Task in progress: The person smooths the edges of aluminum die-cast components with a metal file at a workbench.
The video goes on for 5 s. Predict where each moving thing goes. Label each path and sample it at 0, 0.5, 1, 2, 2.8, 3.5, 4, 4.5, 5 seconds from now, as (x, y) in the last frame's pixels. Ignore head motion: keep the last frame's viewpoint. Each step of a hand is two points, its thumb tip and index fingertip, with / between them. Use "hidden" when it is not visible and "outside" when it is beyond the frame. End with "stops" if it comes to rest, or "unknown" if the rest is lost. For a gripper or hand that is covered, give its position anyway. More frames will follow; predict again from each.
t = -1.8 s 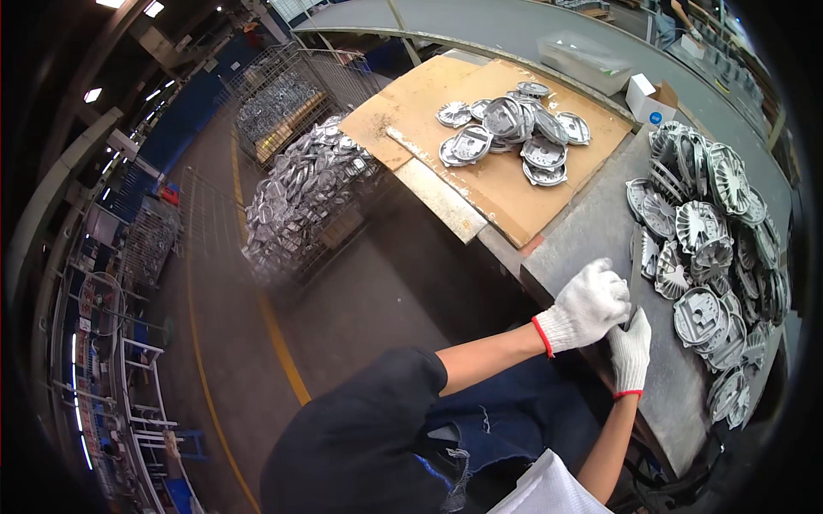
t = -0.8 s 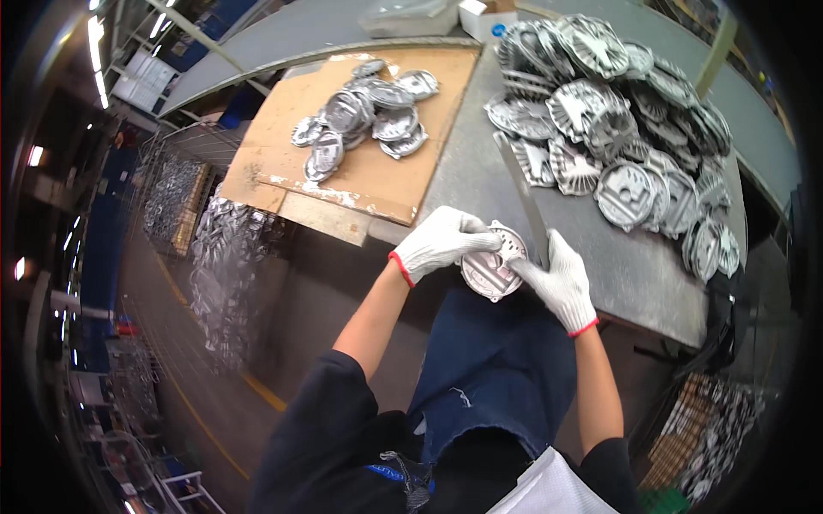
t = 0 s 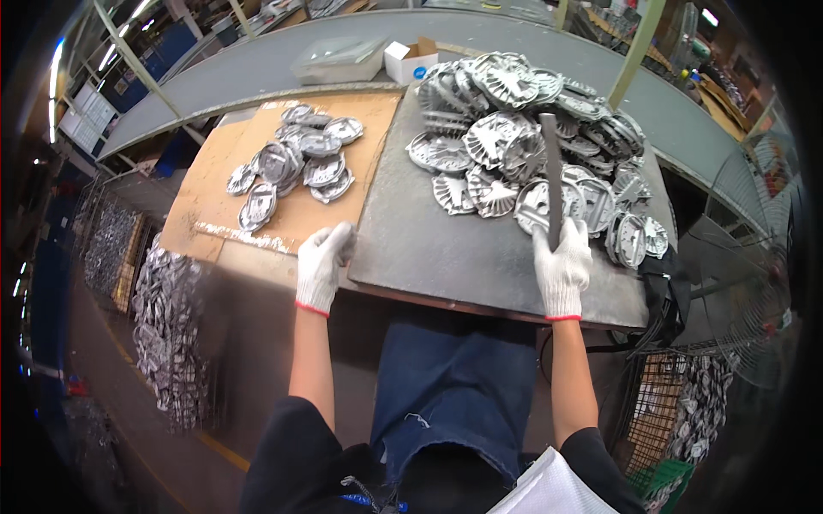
long flat metal file: (553, 180) (584, 184) (476, 236) (491, 224) (506, 223) (484, 241) (487, 260) (469, 222) (453, 216)
round aluminum die-cast part: (543, 208) (546, 233) (444, 265) (452, 272) (453, 273) (453, 271) (455, 274) (454, 276) (453, 281)
left hand: (339, 225)/(347, 227) (433, 256)/(432, 251) (418, 251)/(417, 245) (457, 241)/(452, 232) (462, 252)/(458, 247) (461, 252)/(457, 243) stops
right hand: (530, 228)/(547, 223) (557, 230)/(568, 224) (472, 276)/(490, 278) (483, 271)/(498, 271) (504, 290)/(524, 282) (498, 295)/(516, 287) (497, 297)/(515, 287) (481, 269)/(502, 259) (452, 261)/(478, 260)

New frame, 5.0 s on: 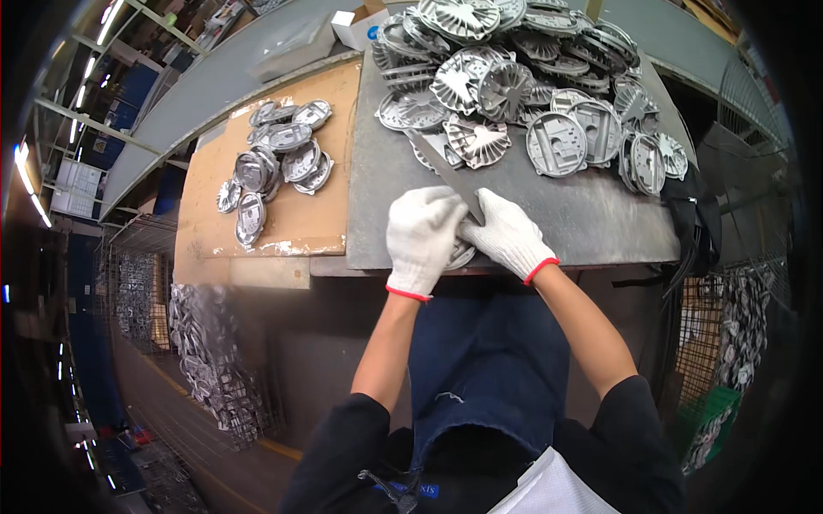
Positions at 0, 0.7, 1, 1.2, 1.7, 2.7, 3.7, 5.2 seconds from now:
long flat metal file: (444, 173) (465, 187) (479, 156) (479, 154) (474, 156) (500, 211) (453, 172) (479, 153)
left hand: (460, 208)/(456, 199) (457, 172)/(451, 162) (453, 205)/(448, 202) (457, 206)/(451, 202) (469, 217)/(461, 208) (467, 215)/(462, 208) (473, 211)/(471, 205) (464, 213)/(459, 208)
right hand: (453, 223)/(482, 214) (457, 230)/(483, 216) (472, 223)/(485, 206) (473, 220)/(485, 207) (492, 232)/(514, 217) (505, 255)/(527, 241) (467, 225)/(487, 215) (495, 205)/(489, 215)

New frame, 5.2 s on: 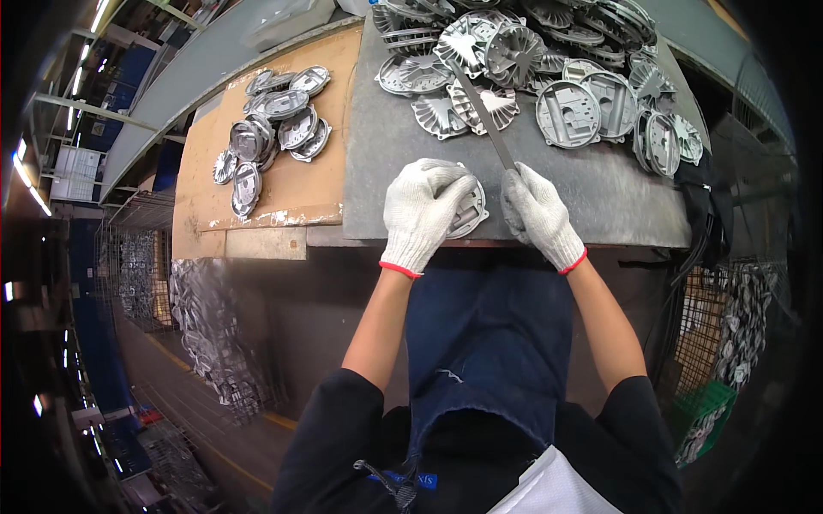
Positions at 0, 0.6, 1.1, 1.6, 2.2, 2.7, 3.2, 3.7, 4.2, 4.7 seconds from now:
long flat metal file: (484, 118) (464, 135) (505, 191) (507, 170) (466, 148) (482, 170) (469, 153) (486, 130) outside (434, 137)
round aluminum die-cast part: (463, 206) (467, 204) (468, 204) (468, 202) (465, 206) (462, 209) (438, 227) (234, 119) stops
round aluminum die-cast part: (513, 57) (513, 57) (513, 57) (513, 57) (513, 57) (513, 57) (513, 57) (513, 57) (509, 66) (444, 202)
left hand: (467, 182)/(462, 176) (480, 193)/(474, 186) (479, 194)/(474, 185) (481, 198)/(478, 187) (482, 195)/(480, 191) (475, 137)/(472, 129) (421, 211)/(423, 212) (280, 159)/(286, 161) (355, 196)/(352, 184) (408, 203)/(409, 190)
right hand: (501, 173)/(494, 184) (489, 188)/(495, 194) (532, 244)/(551, 228) (529, 247)/(551, 234) (472, 207)/(492, 189) (465, 203)/(489, 194) (475, 216)/(493, 194) (484, 190)/(502, 179) (523, 56)/(534, 29) (481, 206)/(469, 190)

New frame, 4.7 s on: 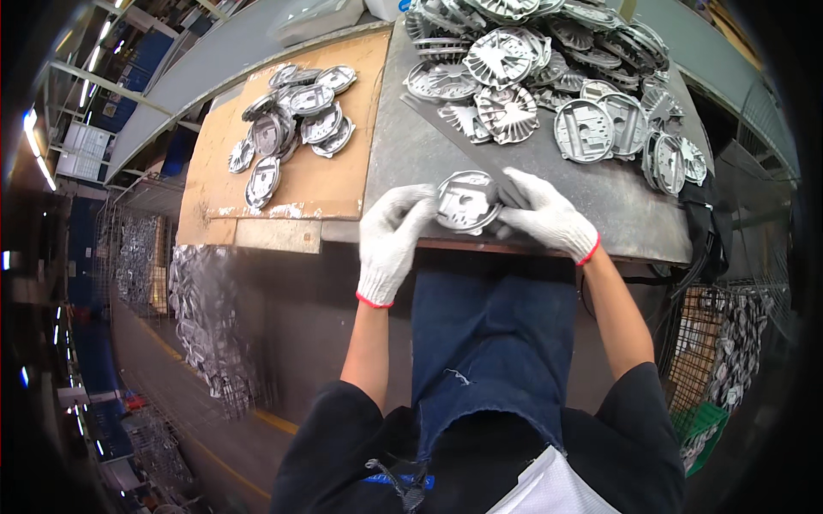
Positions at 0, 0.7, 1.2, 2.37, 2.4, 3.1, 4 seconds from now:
long flat metal file: (459, 141) (492, 128) (500, 132) (505, 153) (498, 153) (468, 156) (473, 148)
round aluminum die-cast part: (467, 202) (464, 205) (471, 210) (473, 215) (476, 214) (474, 222) (472, 215)
left hand: (430, 201)/(431, 190) (469, 223)/(469, 227) (469, 178)/(466, 173) (480, 190)/(475, 180) (480, 190)/(475, 180) (473, 184)/(473, 173) (471, 186)/(467, 180)
right hand: (499, 210)/(488, 195) (506, 190)/(514, 175) (500, 196)/(510, 187) (516, 220)/(542, 205) (507, 216)/(532, 202) (470, 204)/(491, 199) (475, 210)/(492, 199)

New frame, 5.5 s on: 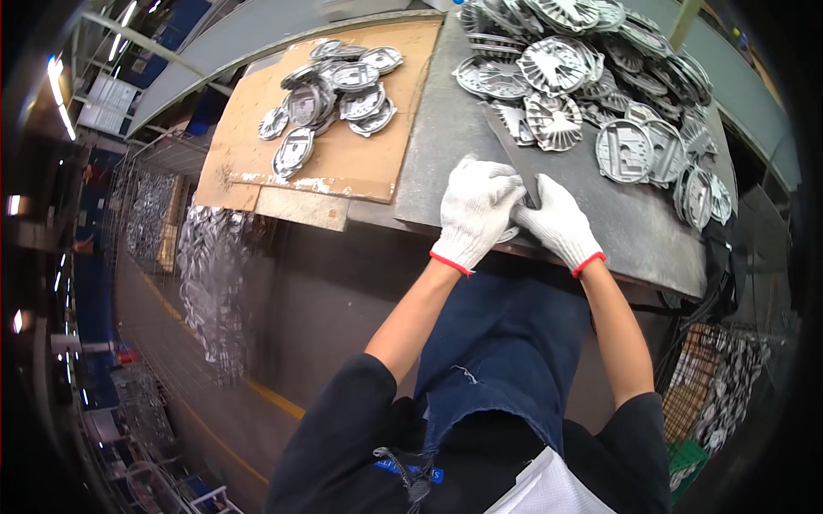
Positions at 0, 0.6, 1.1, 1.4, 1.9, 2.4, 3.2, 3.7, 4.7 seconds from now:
long flat metal file: (513, 154) (516, 169) (537, 135) (563, 117) (575, 162) (566, 164) (549, 131) (546, 133) (562, 215)
round aluminum die-cast part: (505, 224) (484, 207) (501, 215) (503, 207) (507, 208) (499, 207) (493, 210) (494, 212) (508, 206)
left hand: (520, 194)/(518, 185) (509, 138)/(506, 125) (515, 196)/(511, 187) (517, 208)/(517, 197) (517, 206)/(518, 196) (511, 196)/(505, 186) (507, 187)/(501, 162) (510, 184)/(501, 169) (519, 198)/(515, 187)
right hand: (510, 205)/(527, 199) (508, 211)/(526, 204) (536, 192)/(533, 202) (560, 207)/(577, 201) (564, 253)/(583, 246) (569, 230)/(579, 232) (546, 182)/(552, 191) (542, 183)/(552, 192) (563, 244)/(583, 235)

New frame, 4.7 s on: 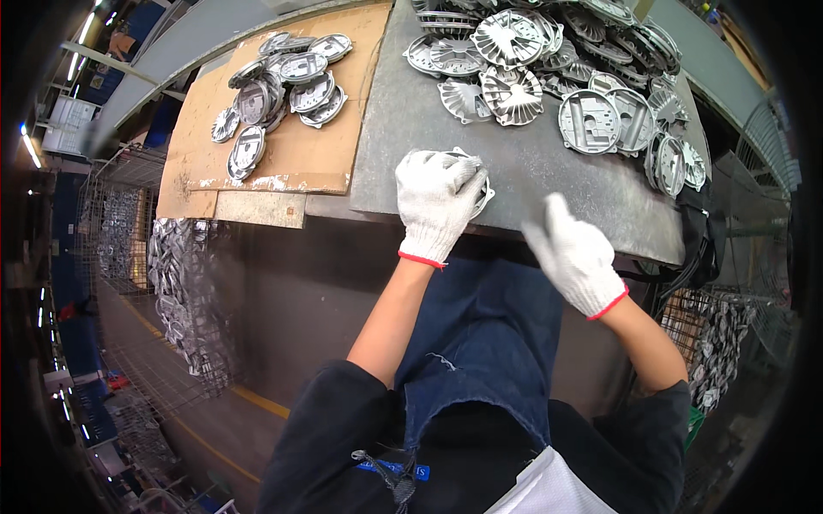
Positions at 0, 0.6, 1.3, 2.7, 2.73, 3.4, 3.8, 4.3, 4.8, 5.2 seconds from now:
long flat metal file: (527, 193) (479, 126) (475, 119) (503, 113) (517, 108) (606, 99) (503, 122) (528, 119) (493, 165) (497, 170)
round aluminum die-cast part: (469, 186) hidden hidden (302, 68) stops
round aluminum die-cast part: (589, 122) (589, 122) (589, 122) (589, 122) (589, 122) (544, 150) (468, 187) (474, 188) stops
left hand: (480, 178)/(475, 167) (484, 172)/(476, 176) (492, 170)/(483, 172) (324, 132)/(329, 132) (330, 140)/(335, 139) (425, 179)/(424, 167) (465, 157)/(459, 147) (473, 153)/(465, 144) (480, 162)/(473, 152) (480, 162)/(472, 151)
right hand: (530, 223)/(551, 211) (489, 178)/(499, 157) (494, 176)/(490, 162) (503, 177)/(521, 168) (515, 173)/(533, 164) (567, 157)/(575, 145) (498, 179)/(512, 171) (513, 173)/(523, 175) (522, 211)/(544, 203) (525, 222)/(548, 214)

